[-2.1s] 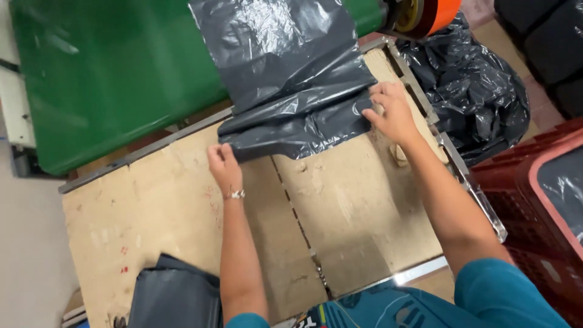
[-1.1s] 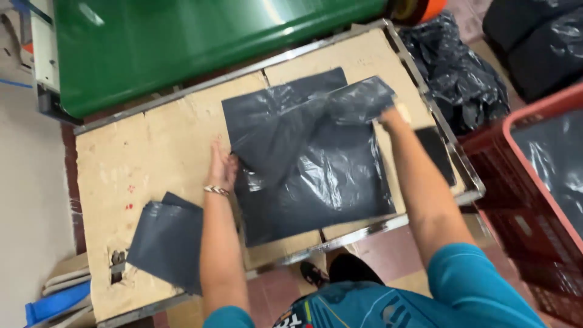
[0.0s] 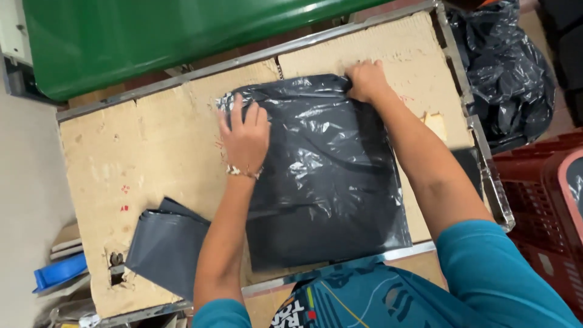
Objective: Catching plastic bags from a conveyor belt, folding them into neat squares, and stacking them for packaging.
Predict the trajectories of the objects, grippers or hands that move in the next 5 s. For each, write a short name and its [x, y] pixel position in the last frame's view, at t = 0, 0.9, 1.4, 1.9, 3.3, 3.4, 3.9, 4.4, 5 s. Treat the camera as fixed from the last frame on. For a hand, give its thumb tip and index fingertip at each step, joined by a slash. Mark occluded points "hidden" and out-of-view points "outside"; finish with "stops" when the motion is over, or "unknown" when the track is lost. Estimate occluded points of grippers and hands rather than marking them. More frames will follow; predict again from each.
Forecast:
black plastic bag bundle: [323, 173] [316, 215] [347, 234] [376, 206] [182, 243] [192, 241] [292, 274] outside hidden
left hand: [271, 121]/[266, 120] [291, 283]/[282, 272] [346, 220]/[343, 235] [351, 186]/[330, 175] [139, 218]/[145, 218] [162, 222]/[154, 212] [251, 268]/[238, 249] [239, 191]/[238, 191] [200, 211]/[203, 211]
right hand: [350, 92]/[348, 78] [371, 254]/[366, 238] [358, 267]/[354, 262] [388, 244]/[385, 246] [210, 254]/[221, 249] [216, 250]/[231, 240] [333, 260]/[328, 255] outside [407, 128]/[401, 123]

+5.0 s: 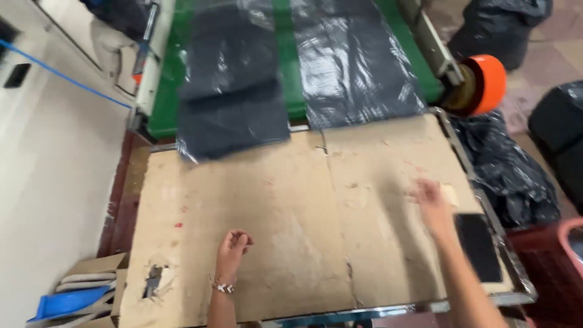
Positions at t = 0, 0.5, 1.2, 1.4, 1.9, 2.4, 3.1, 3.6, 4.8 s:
black plastic bag bundle: [232, 82] [224, 113] [206, 117] [206, 120] [195, 147] [231, 204] [236, 310] [245, 206] [238, 241]
left hand: [245, 235]/[246, 237] [226, 161]/[231, 154] [230, 197]/[229, 186] [229, 233]/[215, 218] [278, 214]/[278, 208] [187, 262]/[183, 266] outside [197, 188]/[183, 181] [172, 224]/[185, 223]
right hand: [422, 186]/[417, 184] [296, 144]/[302, 147] [253, 172]/[260, 173] [259, 179]/[262, 172] [237, 146]/[241, 148] [292, 241]/[303, 221] [338, 301]/[336, 295] [286, 160]/[297, 156] [295, 245]/[294, 243]

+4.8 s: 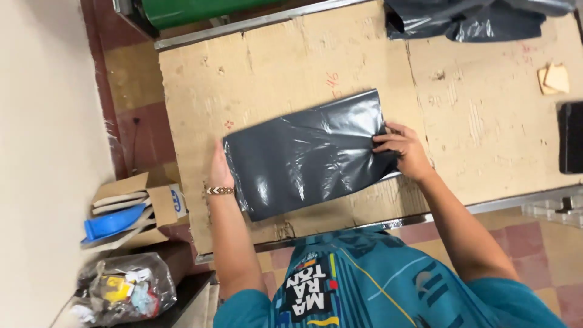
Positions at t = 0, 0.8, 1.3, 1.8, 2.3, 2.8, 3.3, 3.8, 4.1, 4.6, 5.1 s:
black plastic bag bundle: [308, 153] [319, 178] [306, 161] [273, 158] stops
black plastic bag bundle: [474, 18] [474, 18] [474, 18] [474, 18] outside [549, 18] [483, 71] outside outside [460, 85] [468, 81]
left hand: [213, 141]/[224, 137] [299, 174]/[309, 185] [265, 151]/[257, 153] [368, 75]/[361, 55] [405, 25]/[398, 31] [365, 82]/[365, 87] [364, 124]/[348, 113] outside/[474, 324] [413, 116]/[401, 116] [357, 68]/[348, 67] [457, 81]/[451, 70]
right hand: [377, 151]/[375, 150] [337, 218]/[326, 221] [392, 175]/[380, 170] [540, 34]/[567, 17] [556, 15]/[563, 11] outside/[571, 67] [519, 122]/[535, 95] outside outside [490, 14]/[493, 15] [469, 16]/[488, 1]

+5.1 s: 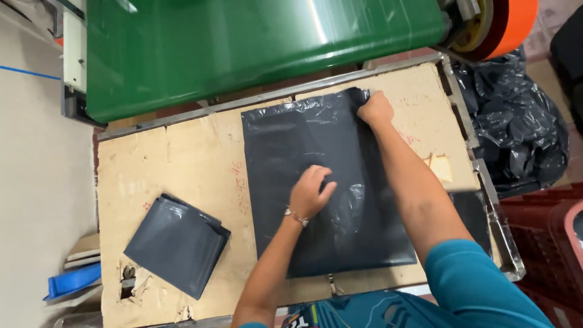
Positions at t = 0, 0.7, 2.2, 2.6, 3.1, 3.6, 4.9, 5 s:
black plastic bag bundle: [326, 187] [316, 231] [338, 264] [356, 238] [352, 245] [175, 272] [147, 254] [157, 254]
left hand: [330, 180]/[326, 169] [233, 185]/[256, 178] [333, 270]/[330, 273] [319, 225]/[314, 220] [332, 220]/[321, 219] [144, 261]/[127, 264] [158, 227]/[138, 212] [163, 211]/[144, 201]
right hand: [360, 113]/[375, 101] [382, 241]/[383, 239] [337, 304]/[329, 291] [381, 263]/[376, 262] [380, 268]/[378, 259] [233, 264]/[238, 245] [157, 305]/[144, 279] [159, 310]/[148, 282]

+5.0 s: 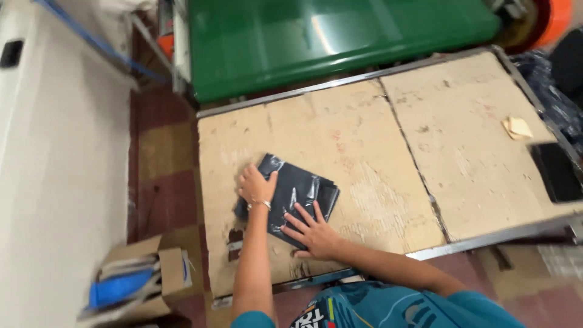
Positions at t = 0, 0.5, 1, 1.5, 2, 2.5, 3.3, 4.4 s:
black plastic bag bundle: [291, 199] [356, 198] outside outside outside outside outside outside
left hand: [275, 173]/[254, 165] [345, 177]/[338, 165] outside outside outside outside outside [473, 266]/[471, 266]
right hand: [292, 256]/[281, 227] [372, 197]/[369, 166] outside outside outside outside outside [525, 122]/[530, 116]

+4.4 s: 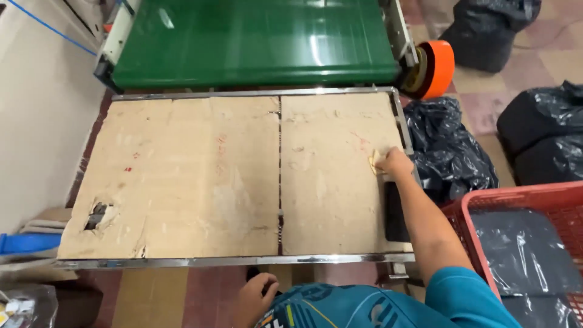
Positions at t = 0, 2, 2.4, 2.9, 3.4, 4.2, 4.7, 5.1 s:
left hand: [274, 283]/[275, 284] [174, 242]/[177, 245] [169, 250]/[171, 252] [170, 249]/[172, 251] [173, 222]/[176, 223] [185, 196]/[184, 200] stops
right hand: [377, 164]/[389, 159] outside outside outside [260, 165]/[269, 152] [290, 193]/[307, 181] stops

